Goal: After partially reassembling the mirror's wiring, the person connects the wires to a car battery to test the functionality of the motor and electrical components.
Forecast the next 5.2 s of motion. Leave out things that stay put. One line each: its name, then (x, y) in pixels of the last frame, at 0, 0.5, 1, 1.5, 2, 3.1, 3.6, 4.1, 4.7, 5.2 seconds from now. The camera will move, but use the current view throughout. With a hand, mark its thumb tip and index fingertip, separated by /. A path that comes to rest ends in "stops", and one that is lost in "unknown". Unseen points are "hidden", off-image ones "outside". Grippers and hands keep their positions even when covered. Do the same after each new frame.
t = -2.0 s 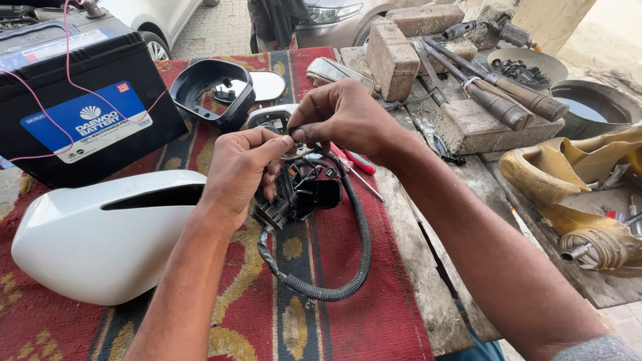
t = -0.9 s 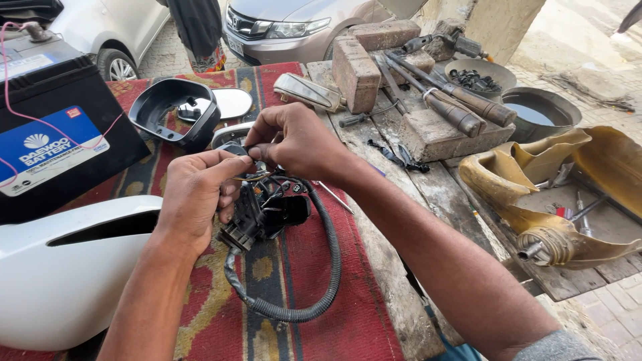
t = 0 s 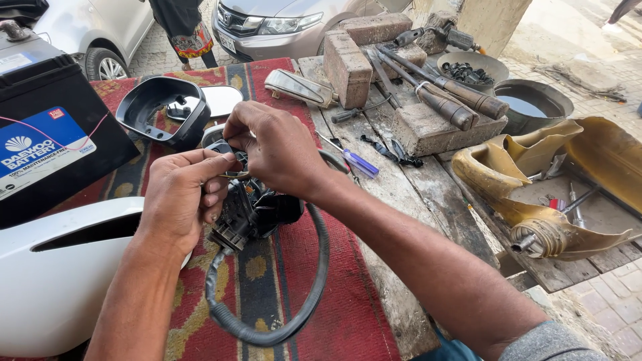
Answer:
left hand: (232, 155)/(234, 165) (223, 156)/(229, 163) (221, 156)/(229, 162) (218, 150)/(217, 164) (227, 159)/(219, 168) (231, 150)/(240, 166) (234, 149)/(231, 158) (242, 156)/(244, 165) (252, 159)/(252, 167) (258, 160)/(261, 168)
right hand: (228, 140)/(227, 138) (231, 156)/(223, 136) (235, 153)/(222, 155) (229, 158)/(219, 144) (226, 153)/(226, 163) (238, 148)/(235, 149) (226, 150)/(232, 148) (248, 144)/(246, 141) (250, 132)/(252, 132) (254, 124)/(259, 129)

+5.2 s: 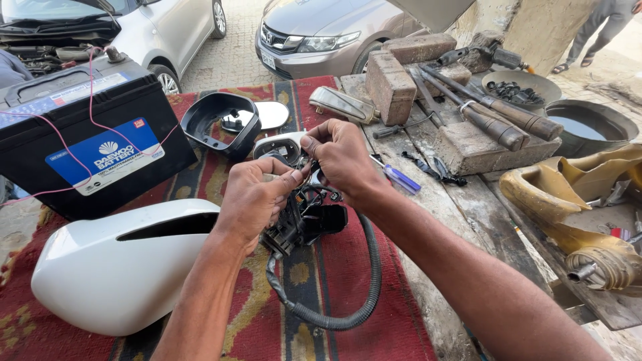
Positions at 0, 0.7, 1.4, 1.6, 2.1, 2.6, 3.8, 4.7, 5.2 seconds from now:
black mirror motor assembly with wiring harness: (304, 216) (300, 215) (309, 216) (309, 212) (308, 216) (308, 217) (295, 216) (286, 225) (287, 226)
left hand: (303, 172)/(304, 180) (293, 170)/(295, 176) (302, 177)/(306, 176) (299, 175)/(303, 176) (302, 179)/(307, 179) (296, 179)/(302, 180) (291, 174)/(298, 174) (266, 162)/(266, 161) (272, 173)/(272, 157)
right hand: (299, 138)/(303, 143) (291, 160)/(295, 165) (301, 147)/(305, 161) (307, 132)/(310, 144) (308, 154)/(312, 164) (301, 148)/(309, 161) (359, 130)/(357, 128) (378, 156)/(369, 149) (361, 144)/(354, 139)

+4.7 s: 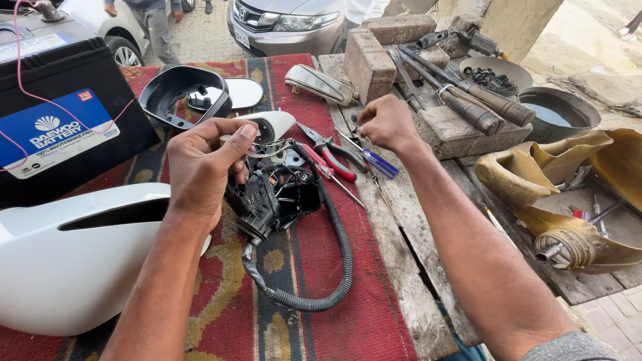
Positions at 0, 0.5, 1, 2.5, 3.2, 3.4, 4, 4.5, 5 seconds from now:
black mirror motor assembly with wiring harness: (275, 193) (275, 194) (280, 198) (290, 193) (288, 186) (291, 185) (287, 182) (284, 185) (290, 192)
left hand: (253, 127)/(253, 127) (260, 139)/(259, 123) (273, 146)/(273, 125) (274, 145)/(276, 135) (241, 125)/(250, 110) (270, 135)/(269, 119) (178, 109)/(185, 108) (170, 112)/(170, 104) (143, 97)/(148, 101)
right hand: (362, 131)/(353, 124) (347, 116)/(340, 111) (294, 142)/(284, 125) (293, 137)/(282, 119) (296, 119)/(296, 107) (291, 122)/(292, 109) (294, 123)/(291, 111) (227, 88)/(234, 80) (191, 103)/(198, 102)

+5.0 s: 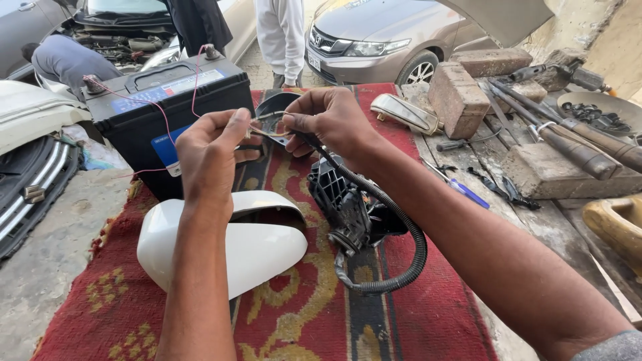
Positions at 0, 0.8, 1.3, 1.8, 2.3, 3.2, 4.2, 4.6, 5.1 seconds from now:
black mirror motor assembly with wiring harness: (353, 205) (353, 202) (362, 202) (362, 197) (362, 200) (360, 197) (346, 187) stops
white mirror cover: (219, 243) (180, 291) (131, 266) stops
black Daewoo car battery: (166, 125) (166, 125) (166, 125) (209, 104) (209, 131) (206, 138) (214, 149) (201, 149) (201, 149)
left hand: (246, 112)/(246, 115) (223, 273)/(244, 232) (201, 108)/(168, 74) (215, 105)/(192, 44) (228, 113)/(183, 61) (223, 131)/(224, 65) (240, 132)/(231, 75) (245, 104)/(224, 21) (289, 124)/(295, 109)
right hand: (280, 118)/(284, 118) (305, 115)/(309, 116) (310, 118)/(314, 119) (303, 120)/(307, 122) (305, 124)/(307, 125) (329, 136)/(332, 137) (353, 121)/(356, 120) (341, 122)/(341, 123) (355, 106)/(357, 106)

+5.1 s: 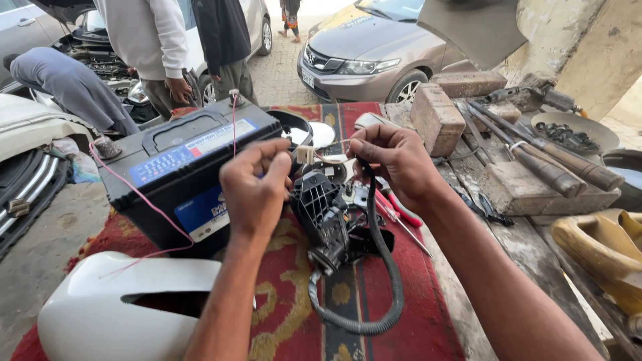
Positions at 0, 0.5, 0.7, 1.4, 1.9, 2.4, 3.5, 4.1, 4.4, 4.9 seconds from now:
black mirror motor assembly with wiring harness: (336, 221) (350, 229) (352, 232) (355, 232) (346, 231) stops
thin pink wire: (235, 135) (235, 135) (235, 135) (246, 178) (229, 167) (245, 152) (268, 146) (265, 149) stops
left hand: (285, 159)/(291, 144) (323, 171)/(326, 168) (327, 185)/(329, 184) (331, 191)/(333, 189) (323, 171)/(327, 174) (312, 171)/(318, 168) (333, 182)/(341, 180) (332, 180)/(335, 175) (332, 182)/(335, 179) (323, 170)/(336, 181)
right hand: (349, 141)/(351, 140) (331, 160)/(335, 160) (334, 151)/(337, 156) (298, 171)/(295, 166) (307, 164)/(310, 155) (323, 173)/(321, 168) (329, 138)/(330, 136) (331, 140)/(329, 147) (326, 144)/(325, 147) (325, 147)/(324, 149)

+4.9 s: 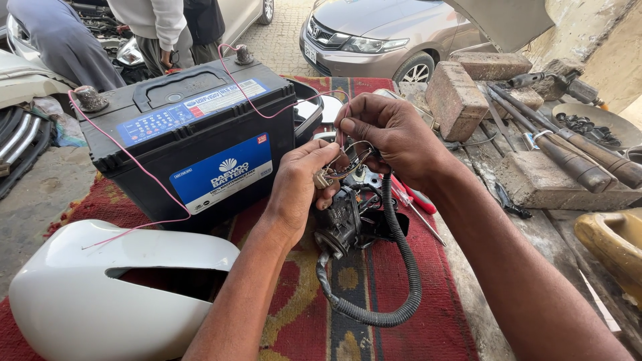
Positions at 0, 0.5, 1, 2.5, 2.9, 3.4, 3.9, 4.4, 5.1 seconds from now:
thin pink wire: (273, 116) (272, 117) (266, 119) (261, 123) stops
thin pink wire: (167, 194) (167, 194) (167, 194) (167, 194) (167, 194) (140, 169) (137, 158) (156, 153) (226, 128)
left hand: (336, 146)/(349, 159) (340, 153)/(347, 163) (337, 154)/(339, 165) (336, 154)/(338, 160) (339, 151)/(330, 163) (335, 154)/(332, 167) (337, 154)/(332, 168) (337, 152)/(333, 163) (334, 146)/(336, 153)
right hand: (341, 120)/(339, 123) (339, 124)/(339, 127) (332, 127)/(332, 128) (343, 114)/(342, 126) (337, 131)/(334, 122) (151, 235)/(145, 232) (118, 242)/(123, 247) (118, 252)/(109, 238) (348, 146)/(344, 142)

